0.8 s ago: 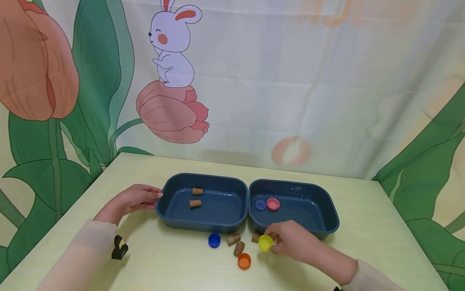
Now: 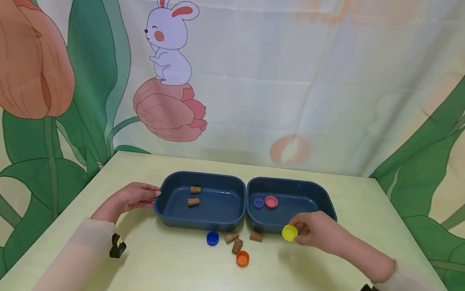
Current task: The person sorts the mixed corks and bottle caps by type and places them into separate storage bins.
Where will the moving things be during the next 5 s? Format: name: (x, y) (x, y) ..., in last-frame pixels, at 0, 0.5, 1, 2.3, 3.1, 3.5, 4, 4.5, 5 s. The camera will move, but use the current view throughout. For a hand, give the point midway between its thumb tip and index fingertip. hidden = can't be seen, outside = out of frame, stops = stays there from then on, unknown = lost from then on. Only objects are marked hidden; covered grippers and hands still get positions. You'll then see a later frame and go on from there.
yellow bottle cap: (290, 233) (306, 201) (309, 185) (297, 172) (289, 185) (287, 191) (284, 194) (285, 200) (284, 202)
right hand: (280, 226) (295, 198) (297, 181) (286, 171) (280, 181) (278, 185) (274, 189) (276, 194) (276, 196)

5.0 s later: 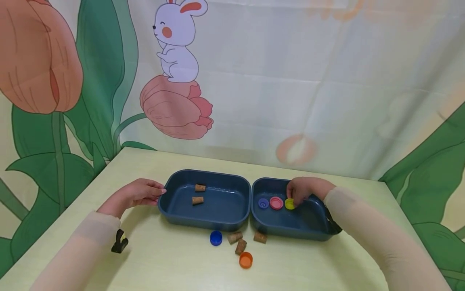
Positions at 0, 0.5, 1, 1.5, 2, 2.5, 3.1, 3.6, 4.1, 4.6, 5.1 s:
right hand: (282, 197) (281, 198) (280, 199) (280, 198) (280, 190) (284, 177) (282, 184) (280, 190) (271, 205) (262, 218) (249, 237)

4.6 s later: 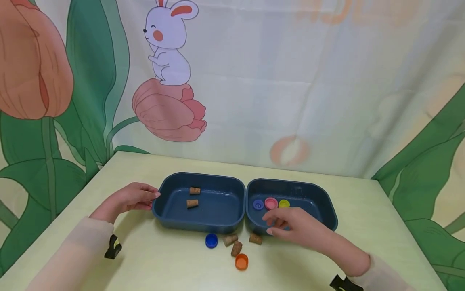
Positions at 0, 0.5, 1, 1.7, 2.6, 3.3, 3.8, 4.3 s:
right hand: (257, 219) (244, 239) (239, 246) (238, 247) (237, 251) (238, 251) (239, 251) (244, 249)

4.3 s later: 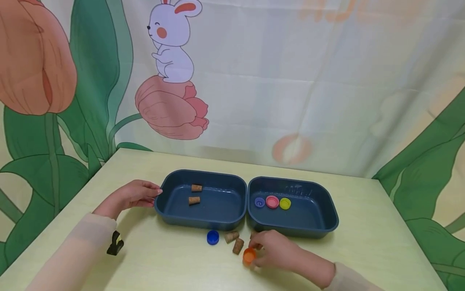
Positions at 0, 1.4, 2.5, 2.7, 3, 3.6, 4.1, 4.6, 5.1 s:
orange bottle cap: (249, 256) (279, 228) (297, 185) (299, 183) (300, 181) (296, 190) (297, 192) (296, 195) (295, 198)
right hand: (245, 246) (269, 222) (288, 182) (289, 179) (290, 178) (286, 186) (286, 188) (286, 191) (285, 194)

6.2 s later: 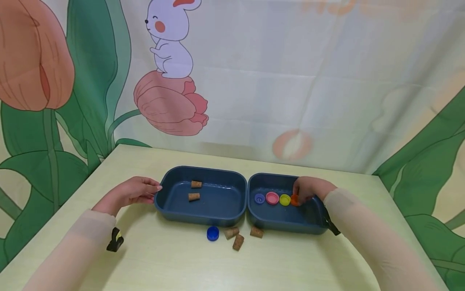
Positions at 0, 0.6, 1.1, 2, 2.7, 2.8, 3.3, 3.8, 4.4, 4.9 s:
right hand: (285, 195) (288, 193) (291, 183) (296, 181) (290, 193) (288, 197) (269, 222) (260, 228) (254, 226) (251, 227)

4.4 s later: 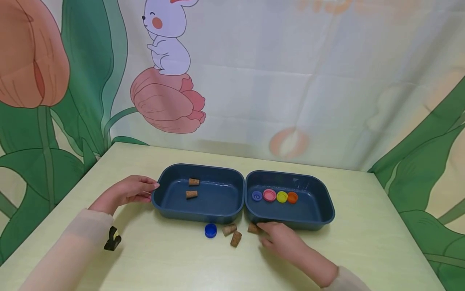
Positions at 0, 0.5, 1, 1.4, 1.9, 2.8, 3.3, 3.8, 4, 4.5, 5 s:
brown cork: (254, 230) (254, 230) (253, 232) (253, 233) (257, 235) (268, 198) (260, 178) (252, 163) (250, 162) (240, 157) (228, 152)
right hand: (252, 222) (249, 224) (249, 225) (250, 227) (252, 226) (263, 195) (256, 176) (249, 164) (248, 161) (239, 156) (227, 151)

